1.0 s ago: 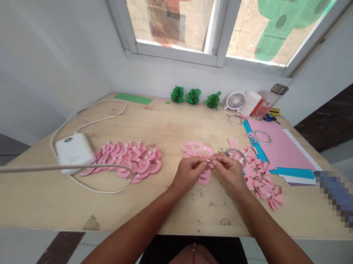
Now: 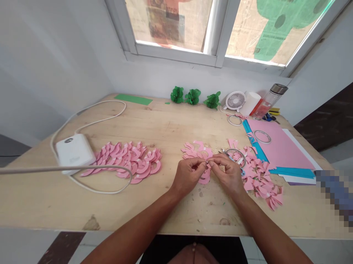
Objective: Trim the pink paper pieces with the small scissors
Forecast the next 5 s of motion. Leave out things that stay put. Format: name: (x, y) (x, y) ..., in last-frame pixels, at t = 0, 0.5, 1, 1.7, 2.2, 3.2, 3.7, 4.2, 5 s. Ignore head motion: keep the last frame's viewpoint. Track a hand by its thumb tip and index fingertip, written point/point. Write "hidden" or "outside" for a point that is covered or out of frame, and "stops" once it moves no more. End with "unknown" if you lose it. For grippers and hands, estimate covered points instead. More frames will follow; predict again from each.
right hand: (211, 163)/(205, 163) (211, 162)/(205, 162) (212, 163)/(205, 163) (210, 164)/(202, 162) (211, 164)/(203, 162) (208, 164)/(208, 163) (210, 162)/(209, 165) (212, 160)/(212, 166) (213, 160)/(209, 161)

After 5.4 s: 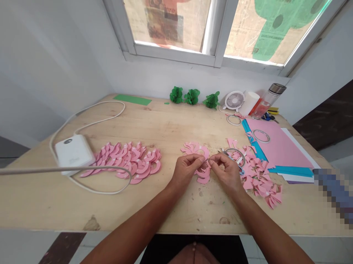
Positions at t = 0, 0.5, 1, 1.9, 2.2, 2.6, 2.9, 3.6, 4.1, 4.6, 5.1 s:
pink 3-shaped paper cutout: (205, 156) (205, 156) (208, 156) (214, 162) (215, 163) (216, 165) (217, 164) (216, 163) (218, 161) (208, 150) (198, 153)
left hand: (205, 159)/(207, 165) (205, 160)/(207, 165) (208, 167)/(209, 172) (216, 173)/(213, 179) (216, 176)/(213, 183) (215, 179)/(213, 185) (214, 177)/(212, 184) (213, 177)/(212, 183) (211, 166)/(213, 173) (202, 157)/(199, 159) (195, 149)/(196, 152)
right hand: (211, 162)/(209, 164) (210, 163)/(209, 166) (218, 156)/(218, 158) (218, 157)/(215, 150) (220, 158)/(215, 147) (220, 160)/(216, 145) (223, 158)/(216, 144) (221, 160)/(217, 143) (222, 158)/(221, 141) (210, 148)/(211, 132) (202, 152)/(205, 136)

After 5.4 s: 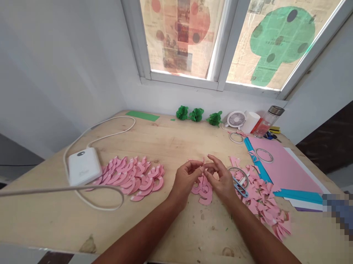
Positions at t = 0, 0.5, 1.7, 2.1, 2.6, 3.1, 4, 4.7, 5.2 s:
right hand: (206, 173)/(208, 156) (206, 172)/(209, 156) (207, 171)/(207, 158) (205, 171)/(207, 158) (206, 170)/(207, 158) (208, 171)/(204, 170) stops

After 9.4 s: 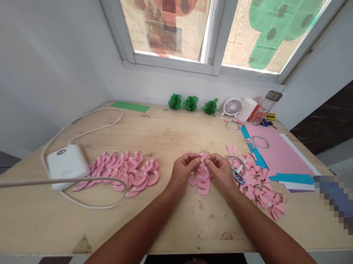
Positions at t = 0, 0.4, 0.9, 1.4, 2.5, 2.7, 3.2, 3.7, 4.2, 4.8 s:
right hand: (205, 160)/(205, 163) (217, 152)/(214, 155) (230, 154)/(226, 153) (227, 158)/(223, 157) (226, 157)/(225, 159) (227, 158)/(225, 159) (227, 158)/(226, 161) (228, 158)/(226, 161) (226, 156)/(225, 160) (216, 156)/(214, 153)

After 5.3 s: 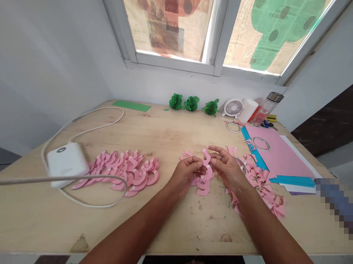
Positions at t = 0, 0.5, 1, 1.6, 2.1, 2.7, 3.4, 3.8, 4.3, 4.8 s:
left hand: (204, 163)/(203, 165) (207, 164)/(206, 163) (210, 166)/(207, 163) (209, 166)/(211, 162) (203, 168)/(207, 158) (204, 166)/(205, 163) (205, 166)/(205, 166) (208, 168)/(207, 170) (209, 167)/(208, 169) (204, 165)/(203, 166)

